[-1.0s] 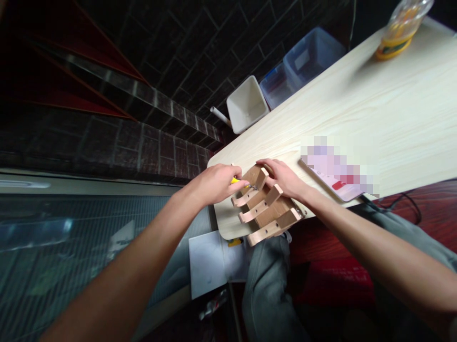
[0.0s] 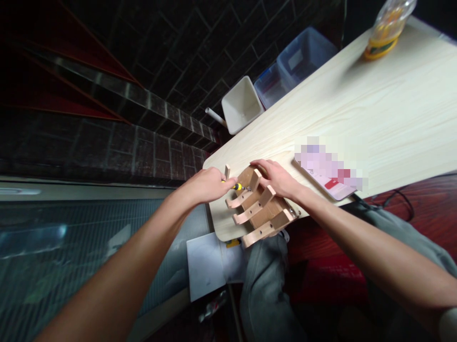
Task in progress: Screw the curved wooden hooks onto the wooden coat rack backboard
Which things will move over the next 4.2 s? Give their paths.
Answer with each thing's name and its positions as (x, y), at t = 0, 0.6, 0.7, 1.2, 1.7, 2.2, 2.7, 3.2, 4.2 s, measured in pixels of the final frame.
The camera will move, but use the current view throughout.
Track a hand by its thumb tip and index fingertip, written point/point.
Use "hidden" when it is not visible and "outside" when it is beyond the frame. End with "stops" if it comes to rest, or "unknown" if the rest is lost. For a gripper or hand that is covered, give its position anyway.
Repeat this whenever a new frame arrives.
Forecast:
left hand: (238, 181)/(223, 195) (238, 187)/(228, 186) (239, 187)/(230, 186) (234, 178)/(222, 190) (240, 181)/(223, 196) (235, 190)/(226, 190) (242, 180)/(228, 188) (239, 176)/(228, 185) (242, 177)/(229, 184)

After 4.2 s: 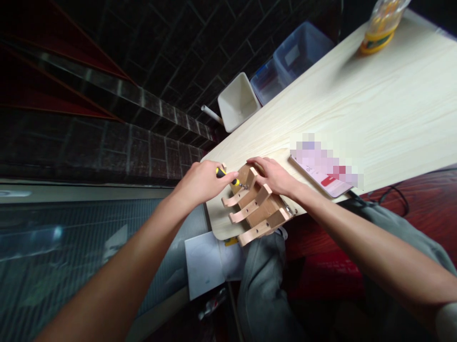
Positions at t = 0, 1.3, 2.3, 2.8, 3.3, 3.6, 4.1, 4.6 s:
yellow and black screwdriver: (228, 178) (226, 187) (232, 178) (230, 179) (229, 181) stops
left hand: (236, 176)/(224, 183) (233, 189)/(226, 189) (237, 169)/(232, 168) (238, 177)/(229, 179) (237, 180)/(231, 181) (235, 176)/(222, 195) (236, 184)/(224, 190) (238, 186)/(231, 179)

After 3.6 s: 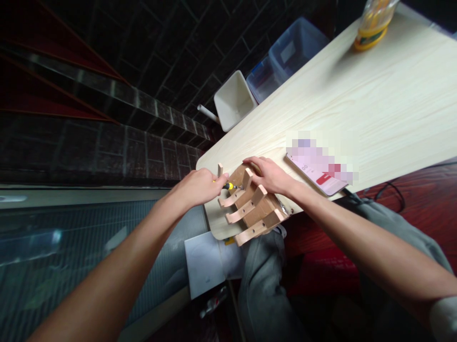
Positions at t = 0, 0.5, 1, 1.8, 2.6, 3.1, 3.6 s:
yellow and black screwdriver: (226, 185) (223, 185) (224, 184) (207, 190) (222, 189) (222, 195) (226, 190)
left hand: (230, 177)/(217, 196) (231, 184)/(220, 190) (233, 186)/(226, 180) (229, 196)/(225, 193) (204, 191)/(220, 202) stops
right hand: (251, 174)/(244, 163) (251, 175)/(244, 163) (251, 173)/(244, 163) (207, 197)/(208, 191) (220, 192)/(226, 185) (220, 187)/(222, 194) (225, 194)/(231, 184)

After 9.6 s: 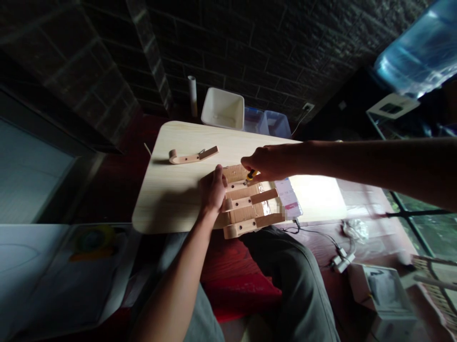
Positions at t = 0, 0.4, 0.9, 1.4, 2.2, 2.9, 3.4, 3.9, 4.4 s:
right hand: (254, 179)/(249, 172) (254, 175)/(253, 175) (255, 178)/(247, 174) (250, 176)/(252, 172) (250, 177)/(255, 173) (251, 177)/(258, 171) (253, 177)/(254, 173) (257, 178)/(249, 171) (252, 175)/(253, 172)

